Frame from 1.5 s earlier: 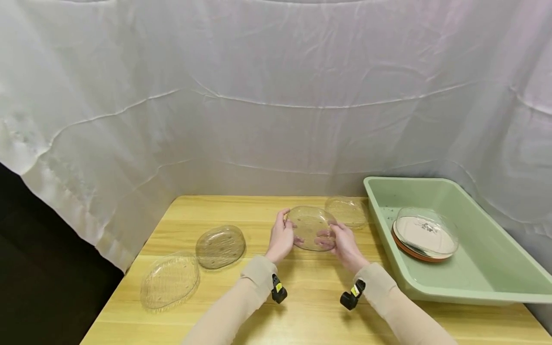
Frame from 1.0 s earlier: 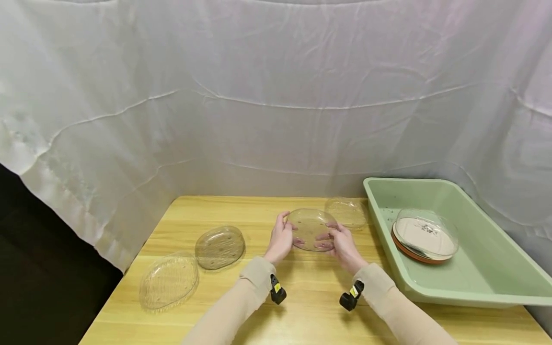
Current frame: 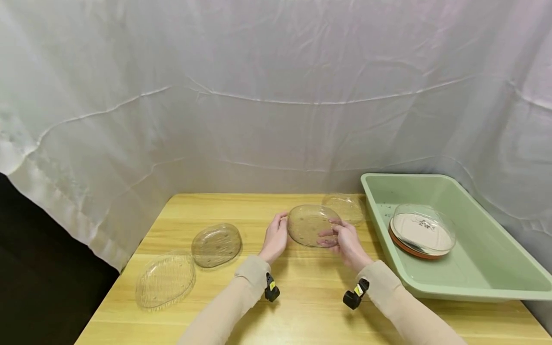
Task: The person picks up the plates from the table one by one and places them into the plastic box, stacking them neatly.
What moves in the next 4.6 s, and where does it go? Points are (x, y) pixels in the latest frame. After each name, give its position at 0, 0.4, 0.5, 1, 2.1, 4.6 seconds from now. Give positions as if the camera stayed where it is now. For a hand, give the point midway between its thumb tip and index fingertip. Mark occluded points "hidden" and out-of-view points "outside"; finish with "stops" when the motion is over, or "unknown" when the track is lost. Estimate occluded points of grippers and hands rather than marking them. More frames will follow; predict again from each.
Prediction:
smoky brown transparent oval plate: (314, 225) (313, 218) (315, 216) (331, 200) (398, 193) hidden
left hand: (288, 215) (293, 216) (295, 217) (305, 212) (355, 212) (409, 271)
right hand: (333, 223) (335, 217) (336, 214) (358, 199) (427, 194) unknown

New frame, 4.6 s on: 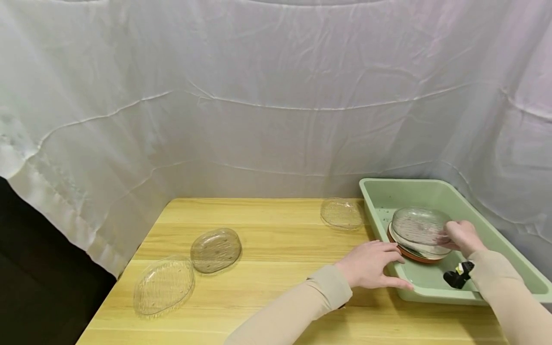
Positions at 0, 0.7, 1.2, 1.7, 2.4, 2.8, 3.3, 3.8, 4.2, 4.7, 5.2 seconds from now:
clear textured oval plate: (342, 214) (342, 214) (342, 214) (342, 214) (343, 212) (341, 214) (330, 222) (318, 234) (305, 245) stops
left hand: (409, 275) (408, 273) (382, 245) (348, 230) (341, 233) (340, 234) (328, 241) (314, 254) (302, 257) (287, 231) (282, 238)

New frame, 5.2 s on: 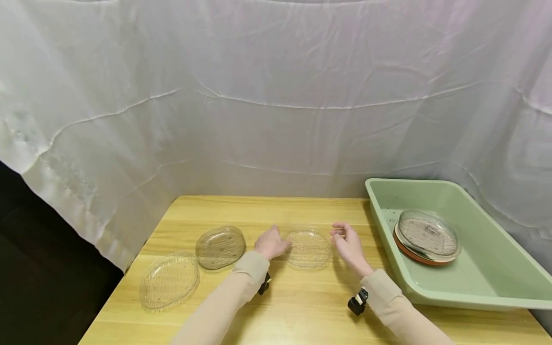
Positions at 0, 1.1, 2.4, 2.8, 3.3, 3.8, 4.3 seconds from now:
clear textured oval plate: (306, 247) (305, 248) (305, 233) (310, 227) (318, 227) (317, 232) (317, 235)
left hand: (286, 237) (289, 247) (287, 228) (292, 221) (299, 219) (299, 220) (302, 223)

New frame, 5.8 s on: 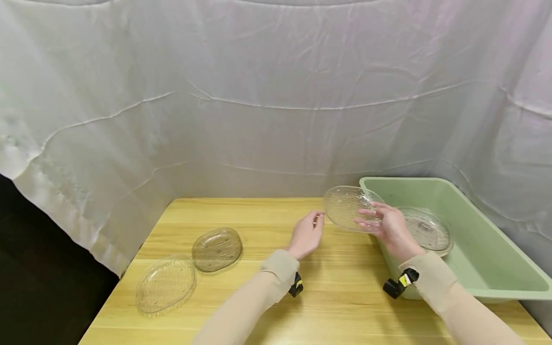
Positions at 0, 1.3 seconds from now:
clear textured oval plate: (355, 209) (417, 211)
left hand: (325, 214) (393, 235)
right hand: (372, 205) (440, 204)

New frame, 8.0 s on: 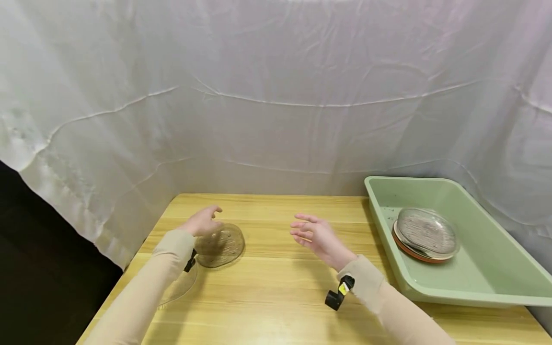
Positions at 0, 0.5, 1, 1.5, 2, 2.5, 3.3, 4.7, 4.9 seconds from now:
smoky brown transparent oval plate: (220, 246) (220, 246) (223, 245) (242, 249) (243, 249) (248, 249) (265, 240) (290, 216) (295, 213)
left hand: (225, 217) (213, 225) (217, 228) (231, 232) (239, 232) (240, 235) (252, 233) (273, 209) (275, 205)
right hand: (298, 221) (286, 232) (290, 236) (295, 239) (294, 240) (295, 241) (309, 238) (328, 223) (329, 218)

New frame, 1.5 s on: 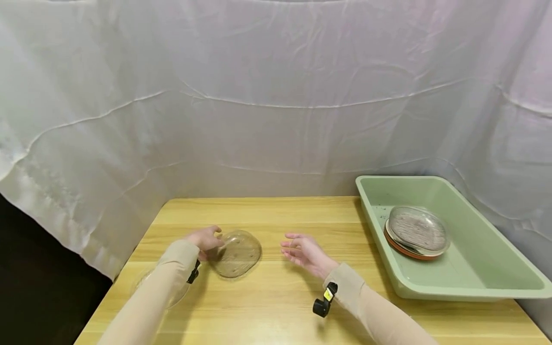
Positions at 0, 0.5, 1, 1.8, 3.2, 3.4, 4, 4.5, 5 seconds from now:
smoky brown transparent oval plate: (235, 254) (237, 254) (241, 254) (258, 244) (283, 218) (288, 216) (300, 218) (307, 225) (309, 225)
left hand: (224, 236) (232, 236) (233, 239) (245, 237) (265, 212) (268, 208) (278, 209) (287, 214) (289, 212)
right hand: (288, 241) (287, 242) (289, 244) (302, 240) (321, 224) (322, 219) (324, 212) (327, 213) (328, 216)

